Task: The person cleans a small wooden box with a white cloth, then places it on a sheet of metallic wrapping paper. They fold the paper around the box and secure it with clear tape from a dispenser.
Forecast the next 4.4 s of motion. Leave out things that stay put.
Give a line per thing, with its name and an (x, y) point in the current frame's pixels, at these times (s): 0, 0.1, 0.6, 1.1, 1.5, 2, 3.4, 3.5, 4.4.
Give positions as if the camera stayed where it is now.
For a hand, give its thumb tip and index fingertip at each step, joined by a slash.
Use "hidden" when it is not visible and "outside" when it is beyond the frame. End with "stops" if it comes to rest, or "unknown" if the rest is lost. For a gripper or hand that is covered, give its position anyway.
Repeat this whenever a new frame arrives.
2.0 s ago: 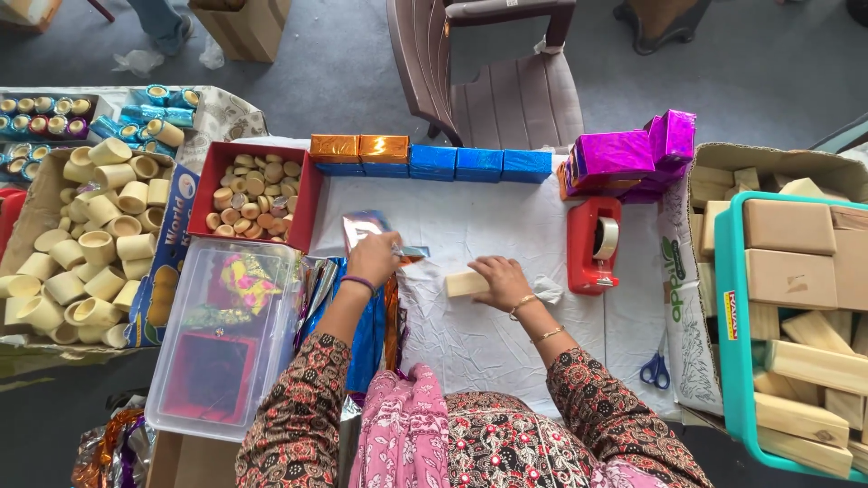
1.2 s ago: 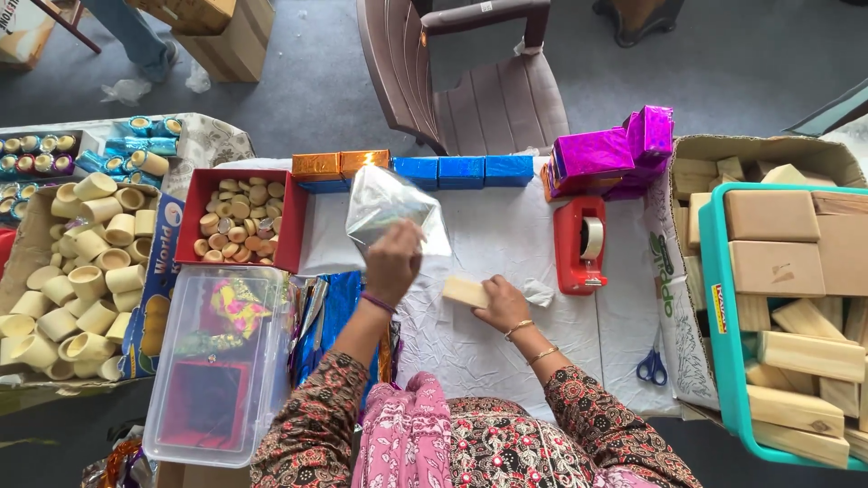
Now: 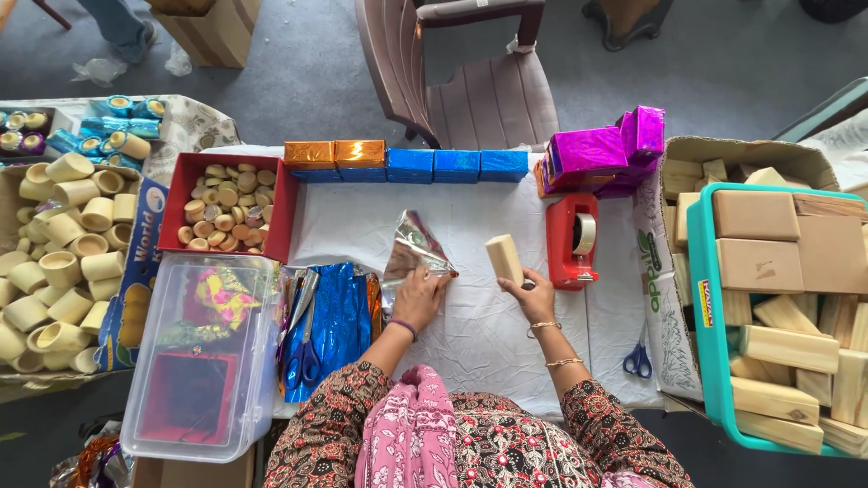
small pale wooden box: (506, 260) (493, 261) (429, 295) (420, 306) (420, 306) (445, 291) hidden hidden hidden
orange and silver metallic wrapping sheet: (415, 258) (416, 261) (431, 280) (427, 293) (434, 295) (449, 277) (449, 260) (449, 259) (451, 253)
left hand: (445, 288)/(436, 283) (440, 302)/(434, 294) (447, 347)/(443, 331) (417, 271)/(409, 260) (412, 272)/(399, 252) (437, 303)/(448, 276) (427, 267)/(422, 264) (427, 266)/(422, 264) (451, 289)/(451, 259)
right hand: (501, 279)/(511, 269) (489, 280)/(503, 265) (439, 309)/(448, 278) (440, 288)/(445, 276) (459, 274)/(470, 251) (474, 293)/(495, 262) (481, 267)/(482, 265) (478, 263)/(479, 260) (488, 252)/(496, 240)

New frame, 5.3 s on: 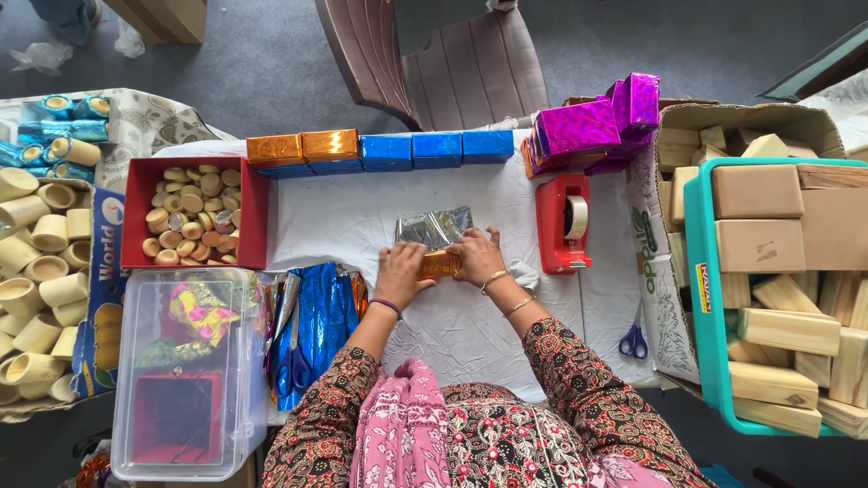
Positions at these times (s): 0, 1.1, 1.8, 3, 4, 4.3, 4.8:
small pale wooden box: hidden (436, 269) (439, 286) (447, 284) stops
piece of clear tape: hidden hidden hidden (592, 249) (591, 272) stops
left hand: (434, 286)/(422, 247) (428, 292)/(430, 269) (438, 290)/(429, 278) (441, 283)/(436, 277) stops
right hand: (455, 280)/(447, 252) (454, 276)/(452, 260) (457, 296)/(455, 278) (599, 253)/(595, 255) (582, 269)/(608, 268) (586, 267)/(605, 269) (587, 267)/(597, 271)

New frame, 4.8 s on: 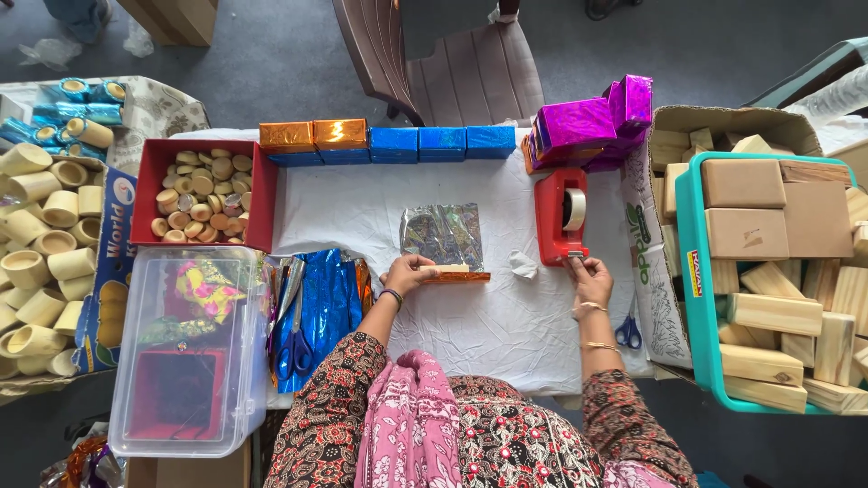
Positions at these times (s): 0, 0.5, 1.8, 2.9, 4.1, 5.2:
orange and silver metallic wrapping sheet: (443, 243) (443, 242) (434, 242) (435, 243) (436, 244) (440, 265)
piece of clear tape: (576, 260) (577, 258) (431, 261) hidden hidden hidden
left hand: (437, 271)/(433, 265) (438, 271)/(433, 265) (433, 275)/(429, 267) (434, 275)/(428, 267) (433, 274)/(428, 268) (399, 269)/(399, 260)
right hand: (574, 257)/(584, 260) (575, 256)/(586, 258) (441, 275)/(436, 257) (448, 274)/(439, 262) (443, 263)/(446, 254) (476, 262)/(477, 257)

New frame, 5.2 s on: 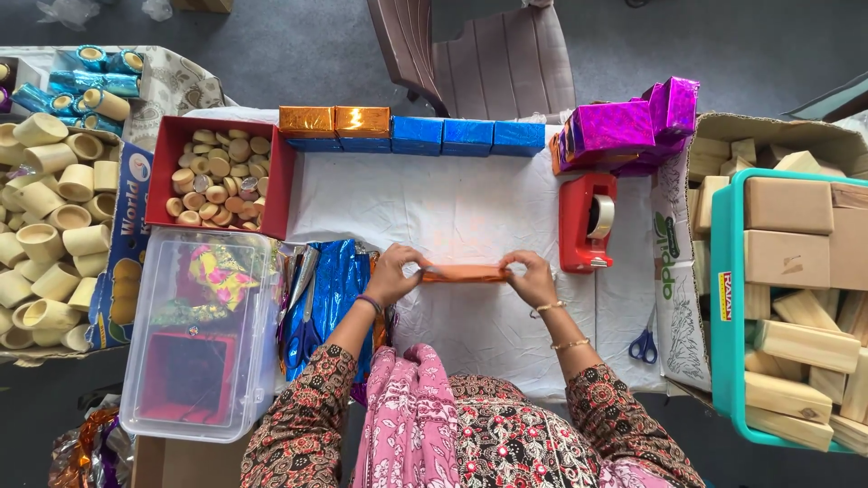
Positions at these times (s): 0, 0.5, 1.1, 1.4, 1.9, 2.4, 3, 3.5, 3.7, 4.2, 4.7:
orange and silver metallic wrapping sheet: (464, 270) (460, 267) (459, 258) (458, 247) (459, 245) (459, 245) (454, 241) (459, 224) (460, 223) (449, 229) (450, 243)
left hand: (421, 271)/(423, 262) (409, 266)/(414, 237) (419, 258)/(420, 237) (436, 257)/(427, 240) (455, 275)/(454, 258) (453, 261)/(443, 239) (450, 265)/(446, 247) (448, 232)/(442, 219) (452, 238)/(443, 224) (447, 221)/(436, 211) (450, 235)/(447, 230)
right hand: (501, 269)/(503, 264) (499, 286)/(501, 274) (505, 265)/(509, 252) (490, 261)/(501, 238) (487, 285)/(486, 240) (487, 264)/(496, 233) (468, 263)/(463, 244) (463, 233)/(461, 225) (462, 225)/(462, 218) (459, 229)/(460, 205) (465, 247)/(467, 229)

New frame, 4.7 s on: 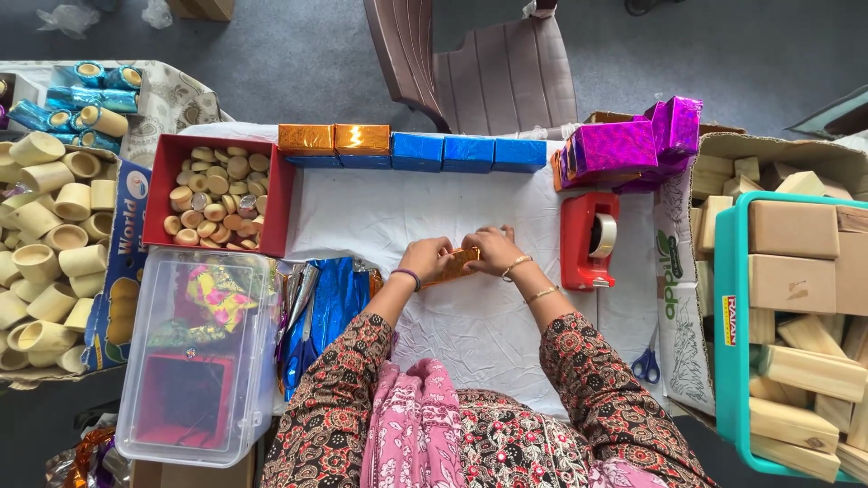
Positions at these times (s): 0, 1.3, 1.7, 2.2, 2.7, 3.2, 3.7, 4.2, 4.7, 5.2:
orange and silver metallic wrapping sheet: (452, 266) (453, 286) (469, 290) (470, 293) (458, 296) (457, 292) (460, 290) (457, 291) (462, 290) (465, 288)
left hand: (451, 257)/(448, 252) (448, 275)/(445, 271) (454, 300)/(456, 287) (446, 303)/(453, 288) (450, 303)/(452, 291) (421, 284)/(425, 272) (450, 304)/(446, 287) (414, 285)/(420, 274) (447, 307)/(445, 281) (446, 298)/(456, 281)
right hand: (466, 270)/(468, 251) (472, 293)/(472, 278) (472, 302)/(470, 264) (496, 283)/(493, 282) (464, 306)/(458, 290) (465, 300)/(459, 290) (470, 298)/(460, 289) (468, 299)/(460, 289) (470, 300)/(460, 289) (552, 286)/(554, 282)

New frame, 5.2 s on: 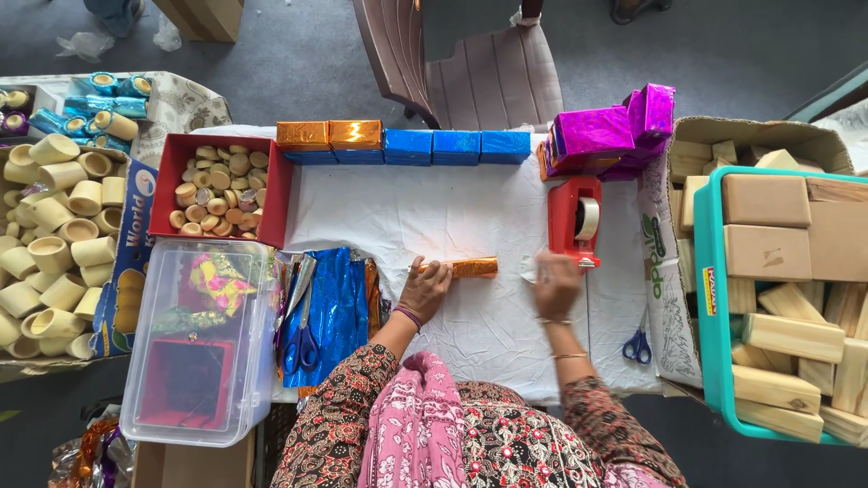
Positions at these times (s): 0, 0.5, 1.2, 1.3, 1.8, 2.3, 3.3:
piece of clear tape: hidden (587, 249) (590, 267) (590, 268) (529, 280) (467, 265) hidden
right hand: (540, 259)/(542, 256) (587, 251)/(589, 252) (588, 266)/(614, 260) (586, 268)/(611, 263) (528, 287)/(529, 283) (467, 272)/(472, 255) (461, 264)/(477, 248)

